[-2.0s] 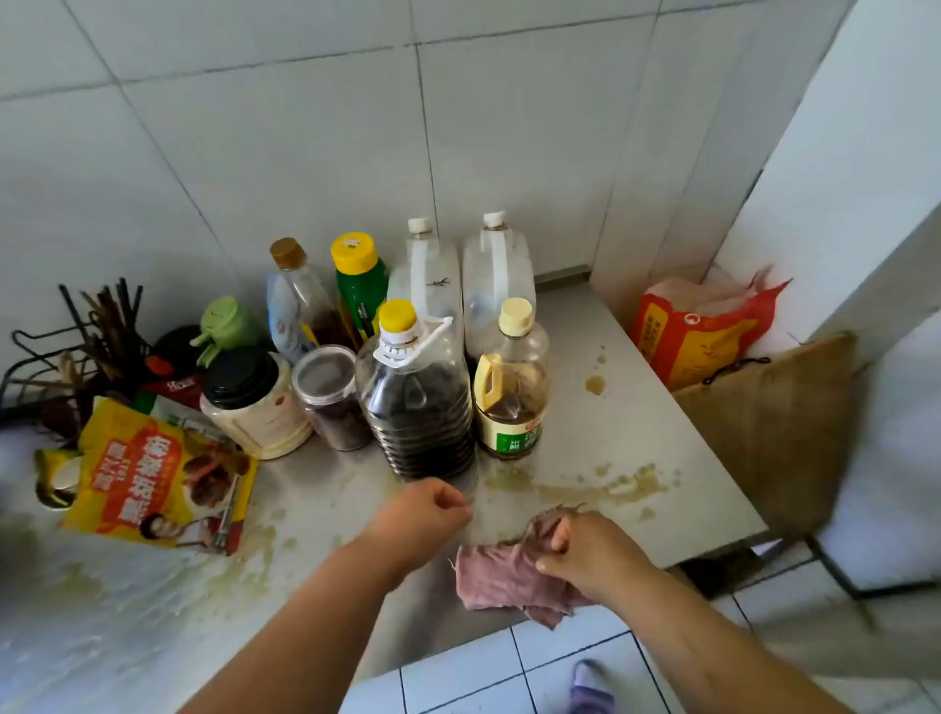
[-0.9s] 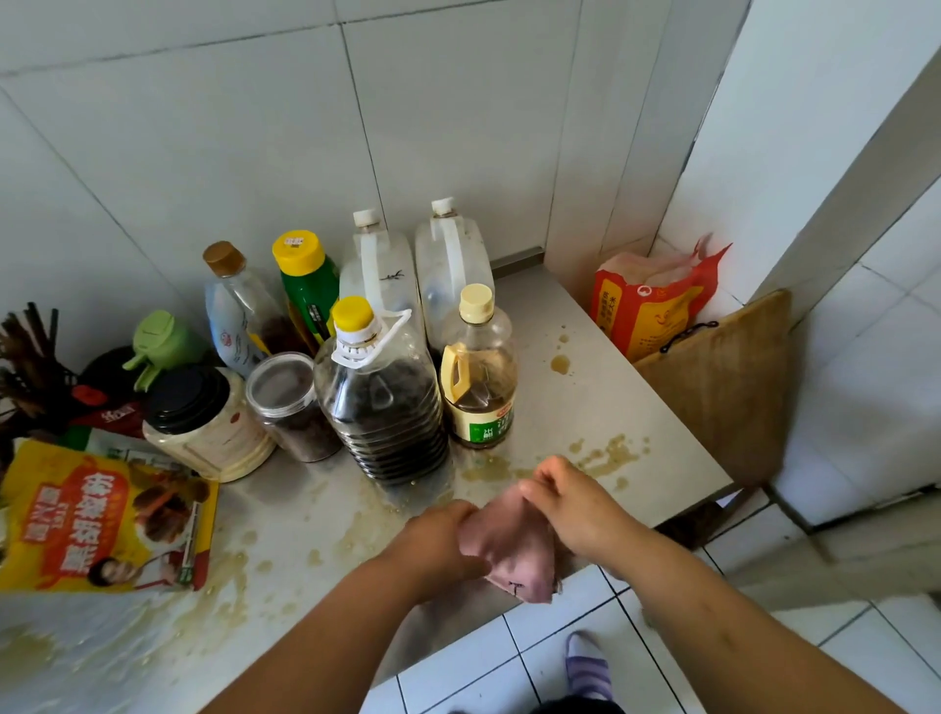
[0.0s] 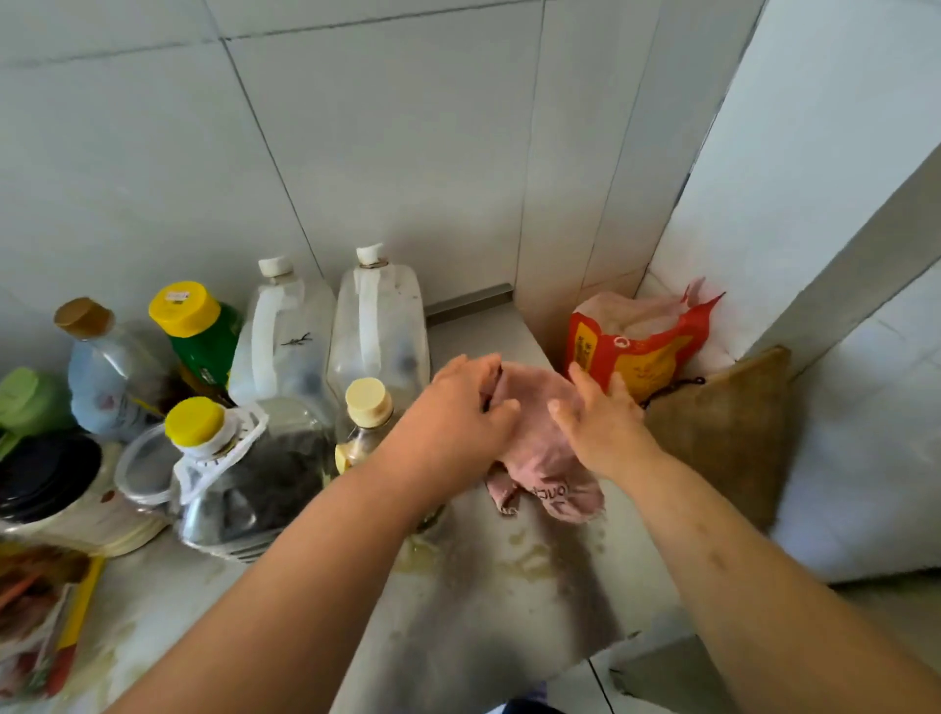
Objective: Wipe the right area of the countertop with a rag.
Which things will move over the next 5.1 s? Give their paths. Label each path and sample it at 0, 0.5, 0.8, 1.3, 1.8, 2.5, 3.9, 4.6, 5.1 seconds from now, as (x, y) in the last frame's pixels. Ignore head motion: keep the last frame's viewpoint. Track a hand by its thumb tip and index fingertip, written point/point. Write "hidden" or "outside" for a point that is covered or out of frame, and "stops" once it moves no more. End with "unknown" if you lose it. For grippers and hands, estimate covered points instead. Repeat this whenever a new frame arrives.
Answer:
pink rag: (540, 439) (495, 389) (474, 353) (497, 347) (505, 363) (491, 316) (476, 375) (550, 400) (534, 433)
white plastic jug: (378, 327) (378, 327) (378, 327) (378, 327) (378, 327) (378, 327) (378, 327) (392, 343) (454, 330)
left hand: (515, 396)/(508, 360) (443, 267)/(425, 234) (423, 279)/(392, 253) (411, 291)/(388, 280) (413, 296)/(387, 280) (418, 303)/(381, 280) (422, 301)/(382, 277) (425, 287)/(400, 304) (488, 238)/(467, 250)
right hand: (552, 396)/(570, 363) (461, 389)/(471, 349) (443, 345)/(454, 315) (487, 343)/(511, 319) (499, 359)/(498, 339) (489, 330)/(488, 296) (451, 391)/(445, 357) (537, 423)/(551, 383) (546, 424)/(552, 412)

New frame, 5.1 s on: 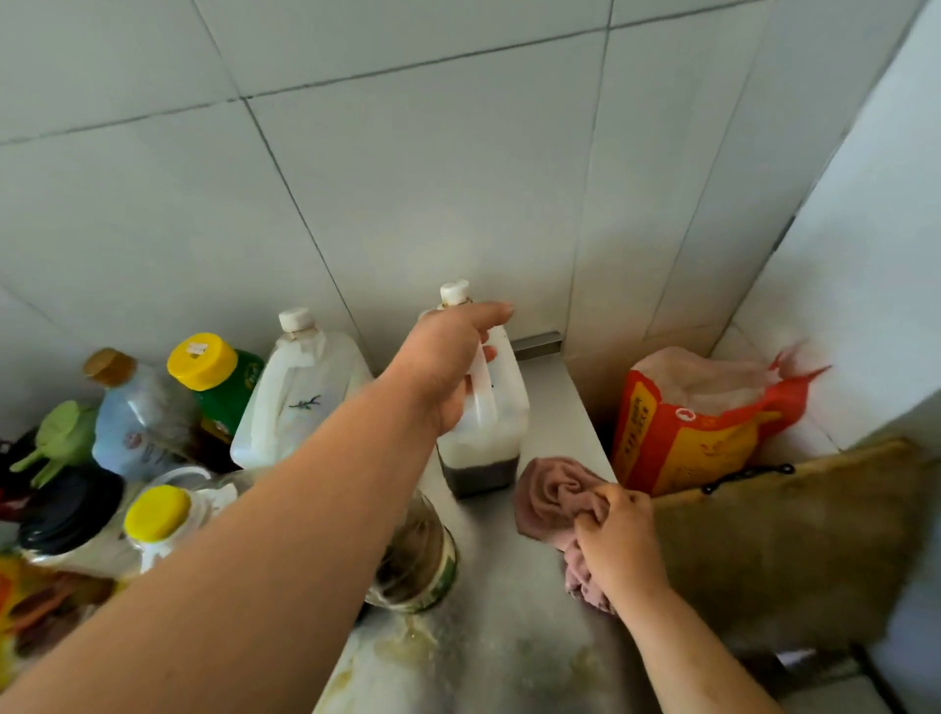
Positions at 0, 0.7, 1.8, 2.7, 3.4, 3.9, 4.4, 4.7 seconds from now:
pink rag: (566, 518) (580, 558) (520, 576) (548, 561) (548, 552) (523, 550) (526, 543) (528, 575)
white plastic jug: (478, 397) (576, 369) (563, 351) stops
white plastic jug with black mark: (301, 400) (301, 400) (327, 410) (483, 388) (488, 372) stops
left hand: (514, 311)/(495, 315) (612, 274)/(597, 288) (306, 361)/(299, 378) (494, 305)/(476, 307) (496, 299)/(485, 304) (416, 342)/(397, 348) (394, 533)/(408, 451) (395, 522)/(403, 459)
right hand: (581, 510)/(590, 494) (572, 535)/(570, 539) (469, 517)/(454, 497) (545, 476)/(575, 468) (528, 469)/(578, 437) (463, 562)/(467, 484) (495, 549)/(470, 488) (480, 541)/(463, 505)

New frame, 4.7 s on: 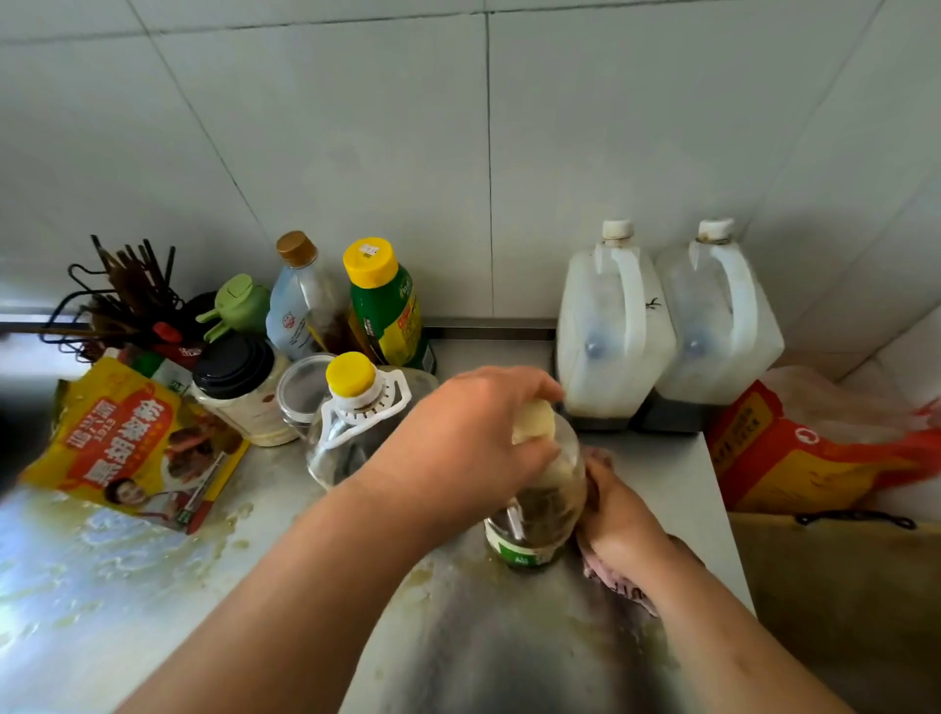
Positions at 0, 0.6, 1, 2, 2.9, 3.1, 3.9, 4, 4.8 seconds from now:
pink rag: (615, 537) (540, 455) (517, 389) (525, 457) (589, 486) (588, 486) (560, 554) (562, 559) (635, 546)
clear oil bottle with cream cap: (534, 486) (462, 324) (444, 251) (494, 315) (536, 327) (520, 314) stops
large dark bottle with yellow cap: (368, 427) (368, 427) (368, 427) (368, 427) (368, 427) (368, 427) (368, 427) (368, 427) (450, 462)
left hand: (560, 435)/(573, 383) (445, 278)/(423, 240) (413, 215)/(387, 181) (495, 258)/(472, 230) (550, 250)/(513, 218) (546, 223)/(525, 188) (381, 444)/(340, 405) (401, 455)/(377, 411) (483, 335)/(479, 378)
right hand: (571, 495)/(561, 458) (535, 466)/(506, 421) (480, 367)/(490, 339) (495, 463)/(475, 438) (569, 500)/(544, 479) (568, 498)/(545, 472) (515, 557)/(518, 513) (518, 565)/(532, 516) (615, 503)/(637, 461)

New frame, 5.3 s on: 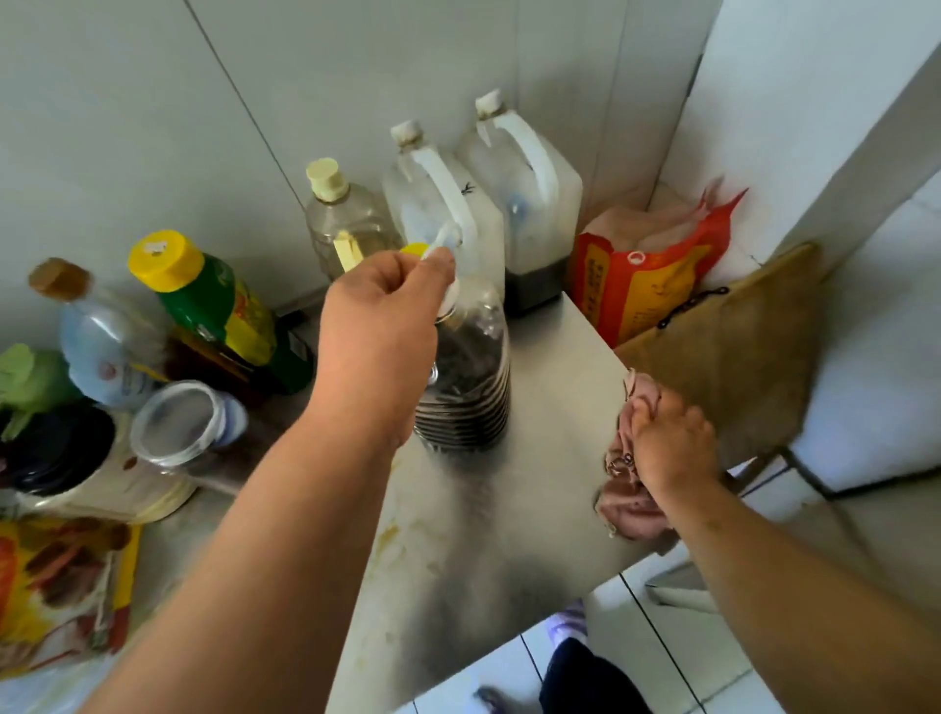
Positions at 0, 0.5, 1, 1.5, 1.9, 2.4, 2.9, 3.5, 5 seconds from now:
pink rag: (643, 464) (651, 532) (638, 488) (658, 454) (598, 331) (568, 413) (558, 476) (613, 424) (309, 577)
large dark bottle with yellow cap: (459, 361) (458, 378) (459, 375) (473, 365) (472, 360) (475, 353) (475, 353) (571, 294) (571, 291)
left hand: (451, 243)/(441, 285) (464, 280)/(437, 328) (466, 286)/(437, 319) (487, 260)/(454, 301) (481, 265)/(467, 301) (481, 278)/(464, 278) (418, 299)/(431, 322) (533, 261)/(529, 291) (179, 681)/(196, 671)
right hand: (643, 399)/(665, 395) (616, 517)/(640, 498) (593, 437)/(643, 410) (624, 407)/(643, 368) (594, 314)/(608, 276) (545, 452)/(539, 395) (550, 407)/(546, 377) (606, 367)/(628, 327) (259, 600)/(254, 540)

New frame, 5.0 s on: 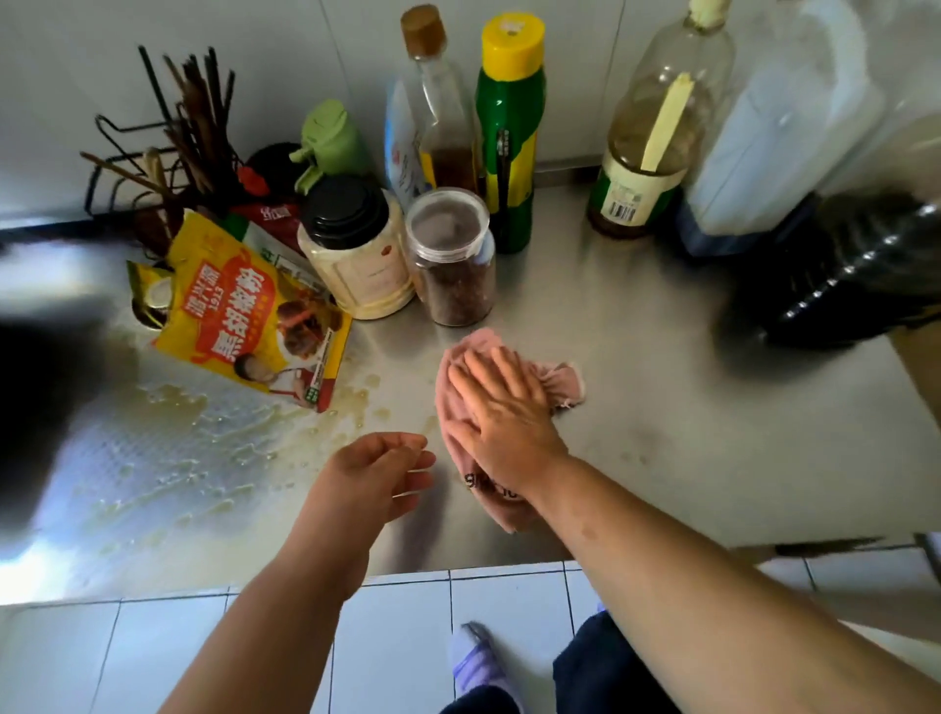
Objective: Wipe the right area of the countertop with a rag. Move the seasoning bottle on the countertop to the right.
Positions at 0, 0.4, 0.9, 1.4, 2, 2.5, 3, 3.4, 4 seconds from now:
pink rag: (497, 420) (718, 448) (549, 515) (852, 485) (885, 450) (610, 453) (650, 324) (593, 417) (626, 362)
left hand: (414, 445)/(427, 445) (471, 448)/(484, 451) (489, 469)/(506, 462) (649, 446)/(663, 444) (648, 451)/(660, 452) (502, 445)/(519, 444) (427, 375)/(441, 377) (441, 335)/(454, 339) (436, 295)/(449, 300)
right hand: (451, 419)/(454, 367) (657, 428)/(677, 375) (493, 567)/(480, 484) (789, 550)/(780, 440) (861, 425)/(880, 366) (560, 483)/(538, 427) (609, 318)/(632, 279) (566, 446)/(558, 397) (600, 389)/(595, 351)

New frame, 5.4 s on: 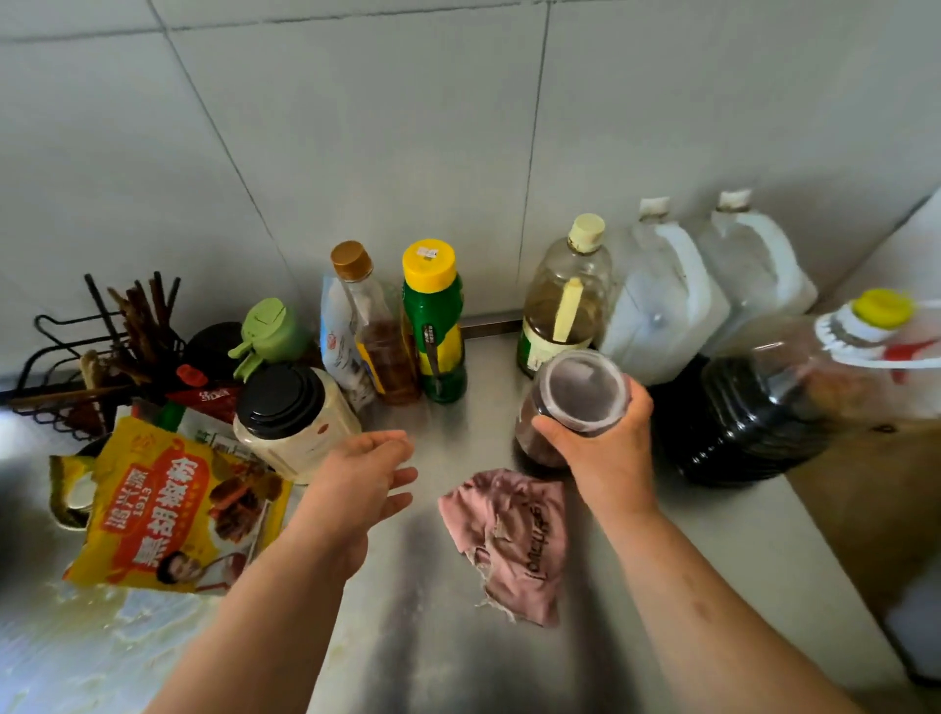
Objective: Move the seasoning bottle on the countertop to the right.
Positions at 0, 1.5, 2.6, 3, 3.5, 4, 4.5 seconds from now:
clear jar of dark spice: (569, 412) (670, 409) stops
green bottle with yellow cap: (434, 321) (443, 318) (593, 368) (593, 359) (598, 340) stops
amber oil bottle with brown cap: (376, 327) (376, 327) (376, 327) (376, 327) (376, 327) (413, 340) (521, 403)
left hand: (406, 436)/(410, 434) (336, 445)/(342, 439) (411, 415)/(417, 413) (397, 420)/(403, 418) (343, 428)/(350, 426) (361, 362)/(335, 326) (409, 347)/(402, 343)
right hand: (533, 421)/(611, 375) (405, 330)/(460, 280) (573, 378)/(640, 322) (578, 368)/(664, 306) (372, 349)/(425, 278) (391, 358)/(431, 289) (494, 430)/(543, 336)

